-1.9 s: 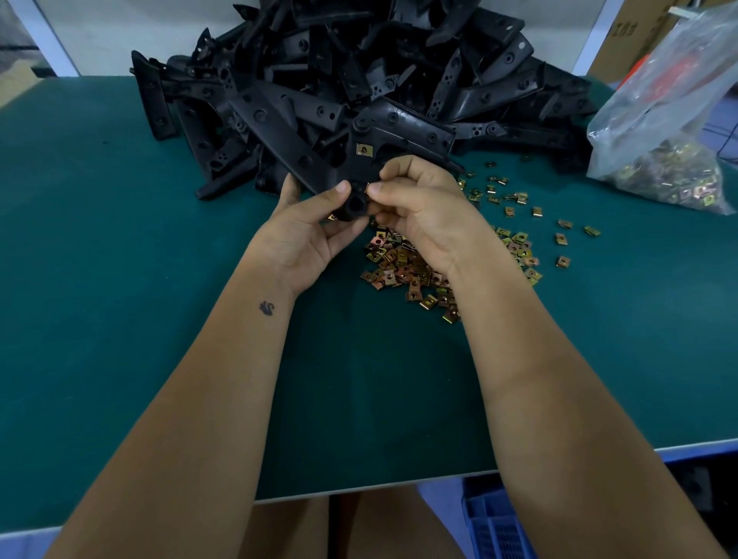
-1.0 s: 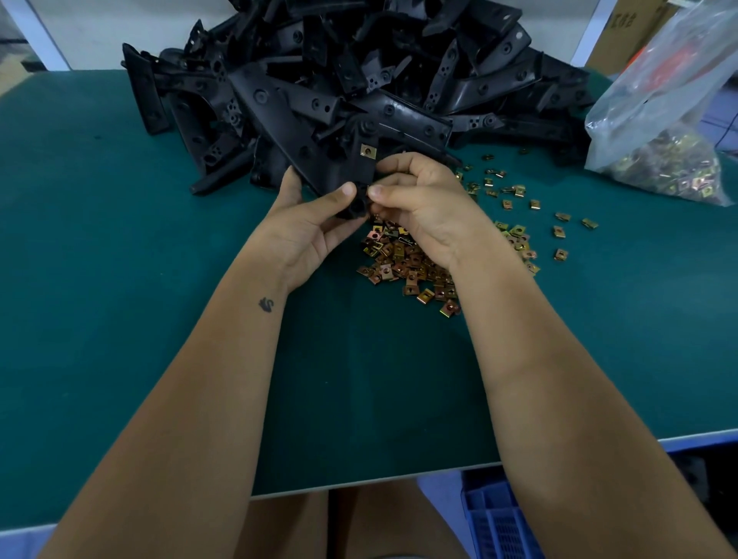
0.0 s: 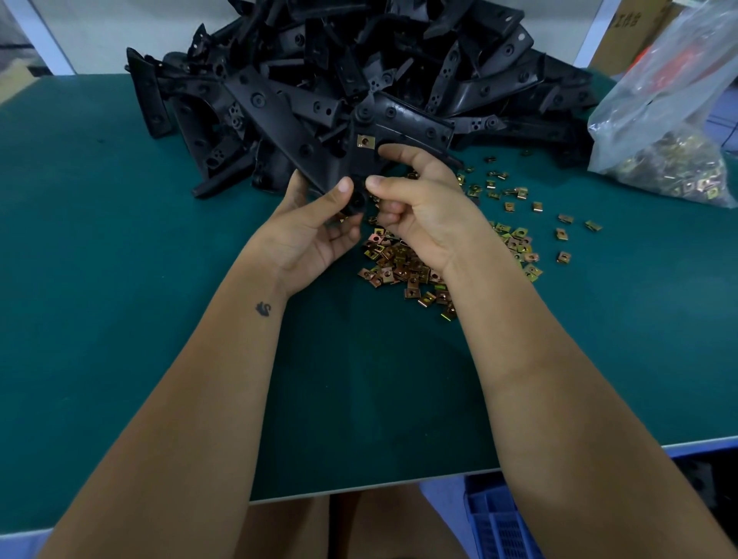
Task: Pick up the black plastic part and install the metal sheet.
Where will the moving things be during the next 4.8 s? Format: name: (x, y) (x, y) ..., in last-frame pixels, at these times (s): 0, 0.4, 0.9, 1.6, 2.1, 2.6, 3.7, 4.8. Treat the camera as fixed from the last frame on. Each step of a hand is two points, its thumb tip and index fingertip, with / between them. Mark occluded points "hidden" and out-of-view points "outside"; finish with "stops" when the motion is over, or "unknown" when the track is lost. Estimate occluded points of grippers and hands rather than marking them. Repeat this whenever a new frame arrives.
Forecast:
black plastic angled part: (314, 157) (323, 162) (316, 160) (311, 157) (322, 162) (311, 162) (328, 162) (513, 135)
small brass metal clip: hidden hidden hidden (360, 176) (366, 190) (353, 182) (352, 194) hidden
left hand: (353, 183)/(343, 160) (358, 191)/(353, 162) (357, 191)/(347, 158) (348, 178)/(346, 155) (359, 187)/(357, 166) (347, 180)/(349, 170) (344, 188)/(357, 185) (532, 183)/(529, 182)
right hand: (365, 187)/(374, 155) (370, 196)/(374, 162) (366, 193)/(379, 168) (370, 169)/(357, 179) (377, 155)/(373, 160) (369, 169)/(356, 175) (385, 169)/(368, 131) (582, 189)/(547, 212)

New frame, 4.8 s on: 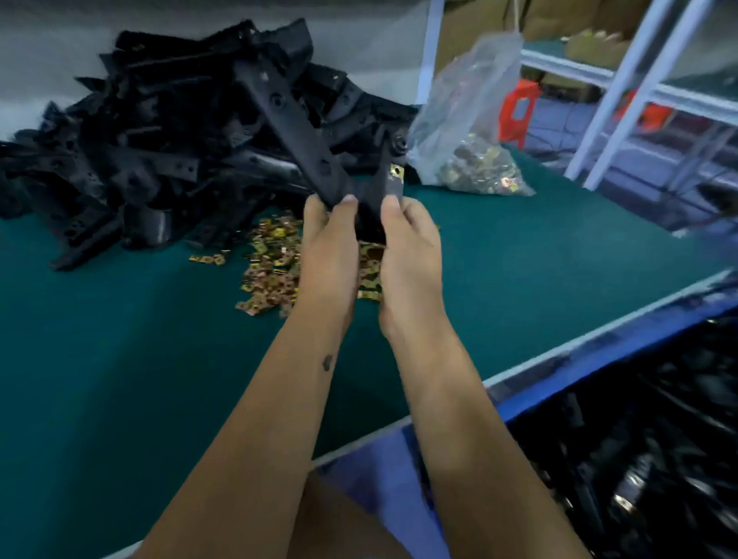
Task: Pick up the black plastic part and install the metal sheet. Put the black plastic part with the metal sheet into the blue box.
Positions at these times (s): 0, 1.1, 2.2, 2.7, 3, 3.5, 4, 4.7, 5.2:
black plastic angled part: hidden hidden (279, 173) (225, 188) (182, 226) (177, 258) (182, 272) (191, 277) (191, 279)
left hand: (351, 204)/(354, 203) (523, 252)/(553, 256) (204, 238)/(223, 239) (178, 217)/(184, 210) (138, 214)/(145, 208) (173, 225)/(182, 226) (188, 231)/(201, 224) (211, 234)/(217, 223) (213, 232)/(220, 221)
right hand: (384, 203)/(368, 224) (540, 237)/(555, 203) (313, 171)/(311, 169) (296, 207)/(274, 199) (260, 216)/(241, 205) (248, 258)/(260, 239) (255, 251)/(257, 246) (245, 227)/(247, 219) (246, 221)/(229, 211)

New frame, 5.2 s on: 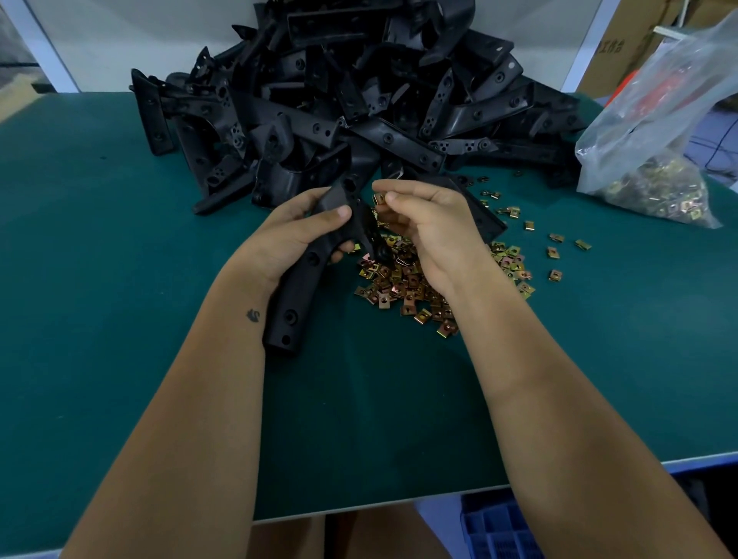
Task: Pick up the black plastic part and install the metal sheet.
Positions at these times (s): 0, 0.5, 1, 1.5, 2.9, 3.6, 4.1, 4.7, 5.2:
black plastic angled part: (317, 251) (317, 251) (317, 253) (319, 254) (325, 254) (318, 249) (319, 252) (315, 237) (331, 167)
small brass metal clip: (379, 199) (379, 196) (377, 199) (376, 197) (378, 194) (368, 187) (363, 197) (342, 178) (401, 147)
left hand: (351, 208)/(355, 196) (350, 209)/(355, 197) (355, 210)/(359, 193) (357, 213)/(362, 191) (362, 211)/(369, 191) (351, 202)/(356, 184) (352, 207)/(357, 192) (335, 191)/(339, 186) (317, 210)/(334, 190)
right hand: (383, 201)/(371, 187) (386, 199)/(376, 191) (379, 200)/(373, 190) (379, 199)/(374, 189) (380, 197)/(379, 192) (353, 207)/(367, 188) (355, 211)/(363, 195) (362, 201)/(354, 200) (392, 189)/(393, 189)

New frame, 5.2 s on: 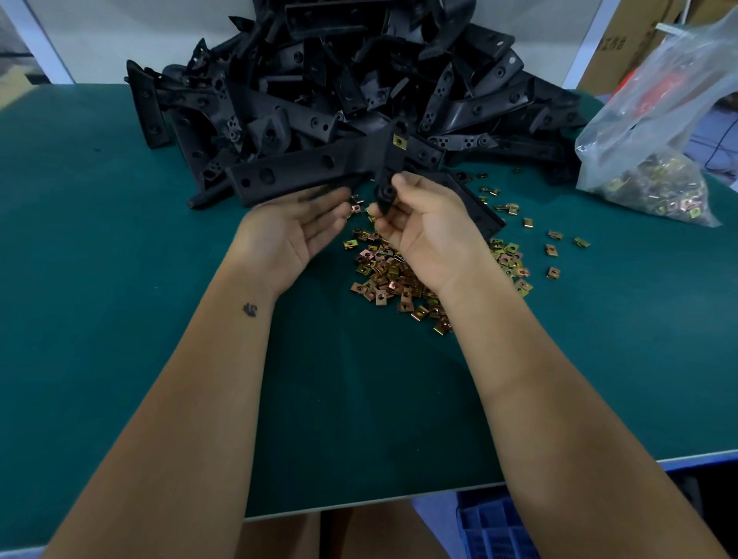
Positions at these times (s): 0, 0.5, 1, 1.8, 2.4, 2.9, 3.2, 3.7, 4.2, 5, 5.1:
black plastic angled part: (329, 161) (294, 174) (261, 174) (269, 178) (286, 176) (293, 175) (293, 175) (294, 174) (296, 174) (311, 175) (312, 175)
small brass metal clip: (399, 142) (349, 169) (315, 157) (320, 146) (341, 149) (350, 150) (352, 151) (350, 150) (355, 153) (374, 162) (376, 162)
left hand: (314, 206)/(332, 185) (330, 178)/(336, 185) (291, 179)/(300, 174) (318, 185)/(316, 184) (326, 183)/(332, 184) (334, 187)/(339, 181) (335, 187)/(341, 184) (334, 186)/(338, 183) (336, 187)/(344, 184) (356, 196)/(359, 190) (357, 197)/(361, 191)
right hand: (390, 184)/(390, 184) (342, 212)/(338, 213) (339, 251)/(338, 237) (359, 207)/(354, 191) (362, 202)/(358, 193) (368, 194)/(365, 189) (362, 197)/(359, 190) (364, 199)/(360, 191) (358, 202)/(355, 194) (360, 205)/(359, 206) (361, 203)/(359, 207)

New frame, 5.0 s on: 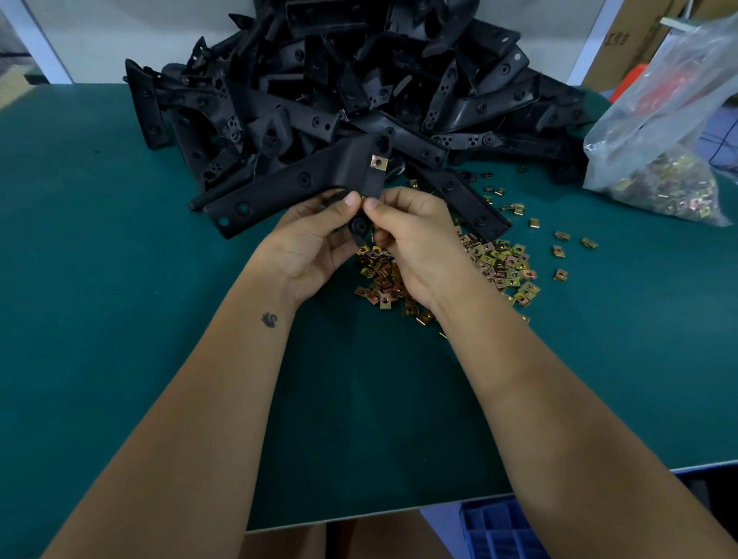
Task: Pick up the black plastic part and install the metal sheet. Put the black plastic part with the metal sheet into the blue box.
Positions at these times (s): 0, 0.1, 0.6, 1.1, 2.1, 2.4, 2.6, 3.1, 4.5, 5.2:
black plastic angled part: (314, 176) (314, 176) (303, 177) (368, 164) outside outside outside hidden hidden hidden
black plastic angled part: (467, 204) (467, 204) (467, 204) (467, 204) (467, 204) (467, 204) (467, 204) (467, 204) (334, 219) (313, 200)
small brass metal clip: (378, 163) (380, 163) (364, 153) (438, 145) outside outside hidden hidden hidden hidden
small brass metal clip: (363, 201) (365, 200) (355, 193) (420, 167) outside outside hidden hidden hidden hidden
left hand: (360, 198)/(363, 192) (361, 199)/(364, 192) (342, 185)/(351, 186) (298, 159)/(311, 172) outside outside (733, 541)/outside outside (303, 173)/(328, 172) (296, 174)/(335, 183)
right hand: (364, 207)/(363, 208) (365, 205)/(363, 209) (366, 188)/(358, 197) (419, 170)/(417, 172) outside outside outside outside (328, 237)/(338, 208) (375, 228)/(377, 223)

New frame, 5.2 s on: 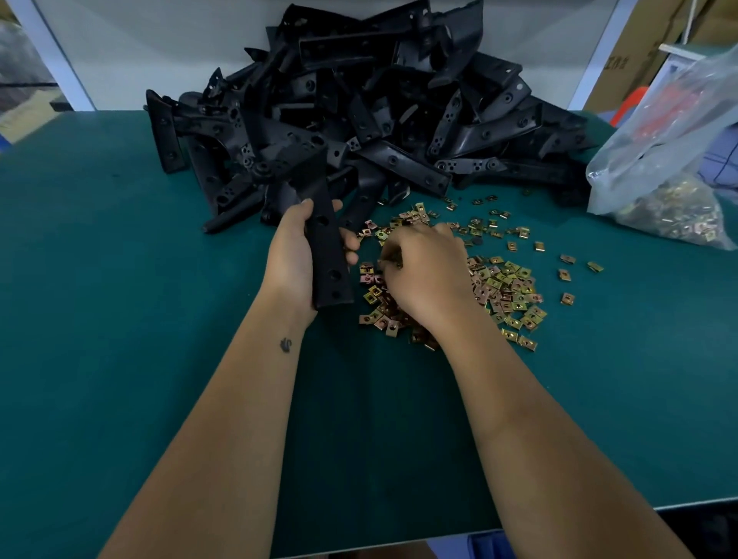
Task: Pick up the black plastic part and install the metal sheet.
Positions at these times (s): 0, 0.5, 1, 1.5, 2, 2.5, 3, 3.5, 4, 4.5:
black plastic angled part: (323, 225) (326, 221) (312, 206) (327, 197) (367, 226) (375, 228) (333, 211) stops
small brass metal clip: hidden (393, 220) (392, 218) (391, 215) (390, 213) (434, 184) (427, 199) (396, 208) (395, 208) (402, 209)
left hand: (307, 200)/(344, 208) (327, 204)/(328, 194) (336, 232)/(268, 183) (316, 211)/(304, 173) (366, 235)/(368, 231) (352, 253)/(371, 230) (351, 233)/(356, 220) (371, 219)/(364, 208) (375, 221)/(372, 208) (386, 228)/(378, 213)
right hand: (382, 251)/(384, 246) (392, 221)/(396, 214) (386, 218)/(368, 204) (364, 232)/(347, 195) (381, 225)/(382, 204) (437, 190)/(434, 176) (423, 208)/(426, 194) (396, 213)/(403, 206) (396, 212)/(396, 205) (400, 213)/(403, 207)

